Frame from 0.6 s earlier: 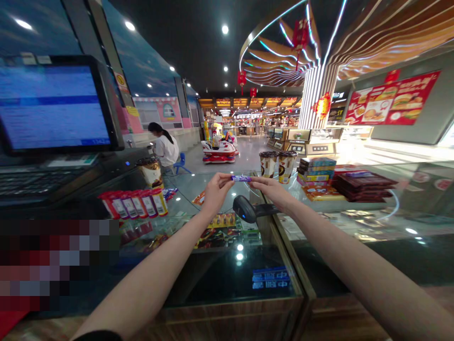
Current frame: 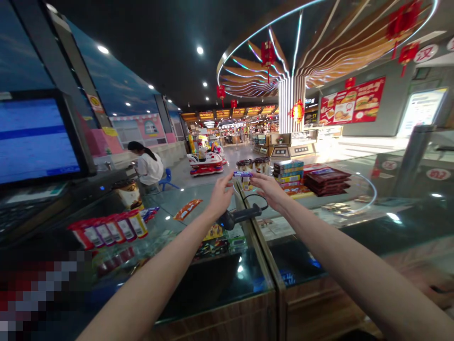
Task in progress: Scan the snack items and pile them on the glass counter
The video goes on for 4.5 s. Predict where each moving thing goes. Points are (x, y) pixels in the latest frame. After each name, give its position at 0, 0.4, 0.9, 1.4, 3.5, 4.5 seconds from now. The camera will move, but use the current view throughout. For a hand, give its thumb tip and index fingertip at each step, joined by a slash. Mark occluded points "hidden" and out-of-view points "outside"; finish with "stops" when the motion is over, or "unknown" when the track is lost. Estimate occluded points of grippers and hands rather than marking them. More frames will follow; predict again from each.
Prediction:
purple candy bar: (243, 174) (274, 169) (310, 165) (327, 168) (326, 176) (326, 176)
left hand: (232, 190)/(235, 172) (267, 190)/(264, 168) (300, 188)/(295, 165) (319, 194)/(315, 171) unknown
right hand: (251, 179)/(248, 174) (282, 176)/(278, 168) (318, 172)/(309, 162) (341, 173)/(330, 165) (269, 184)/(261, 177) (229, 203)/(222, 201)

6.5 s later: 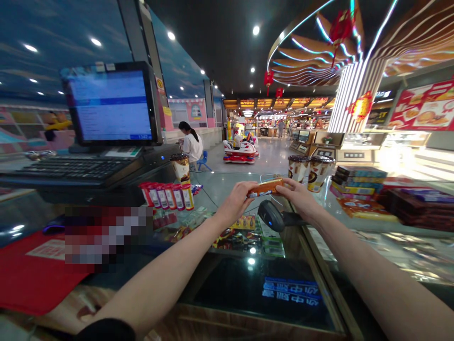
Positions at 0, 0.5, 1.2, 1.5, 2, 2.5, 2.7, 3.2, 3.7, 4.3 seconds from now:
orange snack packet: (266, 188) (264, 189) (258, 189) (247, 186) (239, 182) stops
black handheld barcode scanner: (277, 217) (277, 217) (277, 217) (277, 217) (277, 215) (262, 212) (258, 214) (258, 213) (260, 218) (264, 215)
left hand: (255, 199)/(260, 186) (250, 190)/(252, 186) (250, 192)/(250, 190) (240, 190)/(240, 188) (230, 187)/(231, 185) stops
right hand: (275, 186)/(274, 181) (275, 187)/(276, 181) (275, 188)/(274, 176) (282, 208)/(274, 200) (285, 227)/(277, 213) (270, 224)/(265, 212) (267, 227)/(261, 214) (266, 227)/(261, 214) (268, 229)/(263, 216) (272, 210)/(267, 204)

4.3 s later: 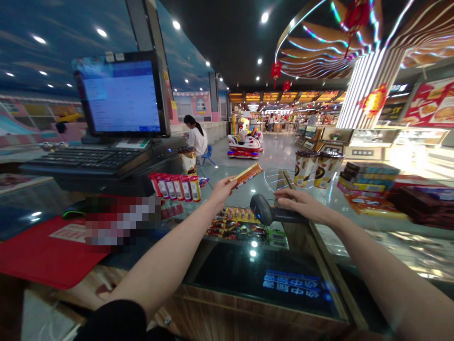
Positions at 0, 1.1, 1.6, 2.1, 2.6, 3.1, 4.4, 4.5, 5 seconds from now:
orange snack packet: (248, 174) (254, 178) (271, 173) (296, 166) (348, 167) (392, 176) (368, 188) stops
left hand: (239, 180)/(239, 178) (240, 178)/(238, 181) (253, 181)/(255, 173) (284, 173)/(284, 164) (338, 178)/(336, 164) (383, 187)/(378, 173) (368, 203)/(367, 192) (366, 203)/(365, 193) (361, 203)/(361, 193)
right hand: (278, 203)/(273, 197) (266, 177)/(271, 174) (284, 174)/(290, 170) (312, 170)/(316, 167) (368, 174)/(369, 168) (419, 191)/(413, 175) (379, 196)/(387, 188) (382, 196)/(396, 191) (386, 199)/(396, 192)

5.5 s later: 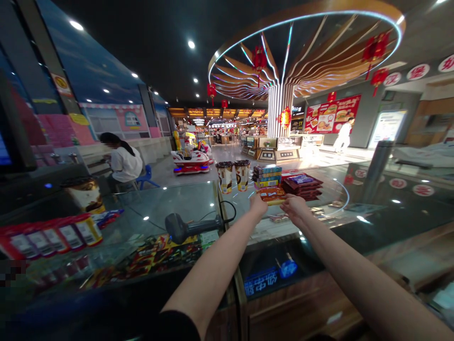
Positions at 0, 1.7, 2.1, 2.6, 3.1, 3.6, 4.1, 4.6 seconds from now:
yellow and red snack packet: (88, 230) (88, 230) (88, 230) (88, 230) (88, 230) (88, 230) (106, 232) (129, 227)
right hand: (282, 203)/(283, 195) (242, 200)/(241, 190) (221, 206)/(217, 197) (202, 210)/(195, 202) (205, 211)/(198, 203) (206, 209)/(200, 201) (200, 212)/(195, 205) (166, 222)/(162, 216)

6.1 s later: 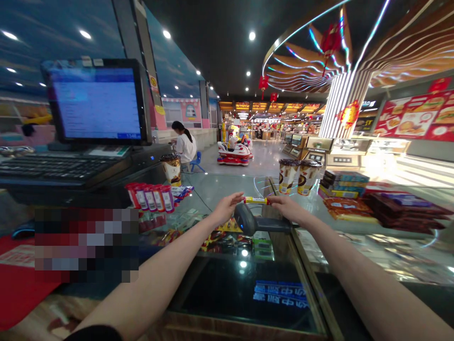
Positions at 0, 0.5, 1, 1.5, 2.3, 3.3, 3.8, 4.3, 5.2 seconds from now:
black handheld barcode scanner: (253, 222) (253, 222) (253, 222) (252, 221) (257, 210) (254, 218) stops
yellow and red snack packet: (255, 201) (251, 202) (251, 204) (239, 197) (231, 194) (232, 193) (236, 190) (265, 183) (346, 201)
left hand: (242, 209)/(245, 194) (240, 207)/(242, 195) (241, 207)/(243, 201) (231, 200)/(231, 196) (224, 196)/(224, 194) (224, 195)/(223, 193) (227, 192)/(226, 188) (250, 181)/(253, 175) (329, 194)/(337, 185)
right hand: (272, 205)/(262, 201) (270, 208)/(259, 205) (269, 210)/(259, 203) (265, 237)/(255, 211) (266, 225)/(262, 212) (266, 234)/(259, 217) (267, 205)/(260, 197) (272, 195)/(265, 181) (329, 204)/(331, 201)

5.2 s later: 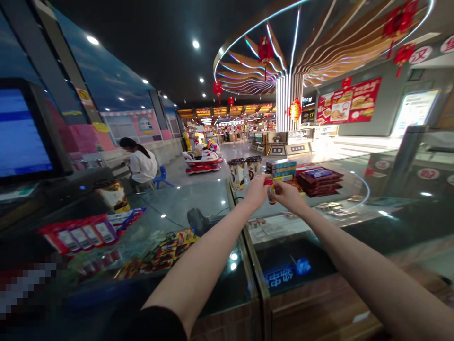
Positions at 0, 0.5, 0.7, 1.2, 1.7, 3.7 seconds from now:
yellow and red snack packet: (271, 190) (275, 190) (275, 191) (273, 191) (274, 191) (326, 189)
left hand: (267, 186)/(272, 177) (274, 202)/(273, 184) (276, 206)/(274, 189) (275, 207)/(274, 190) (276, 208)/(274, 191) (327, 211)/(327, 194)
right hand: (270, 194)/(272, 192) (276, 197)/(277, 193) (275, 198)/(276, 192) (275, 198)/(277, 192) (276, 199)/(280, 198) (325, 199)/(327, 198)

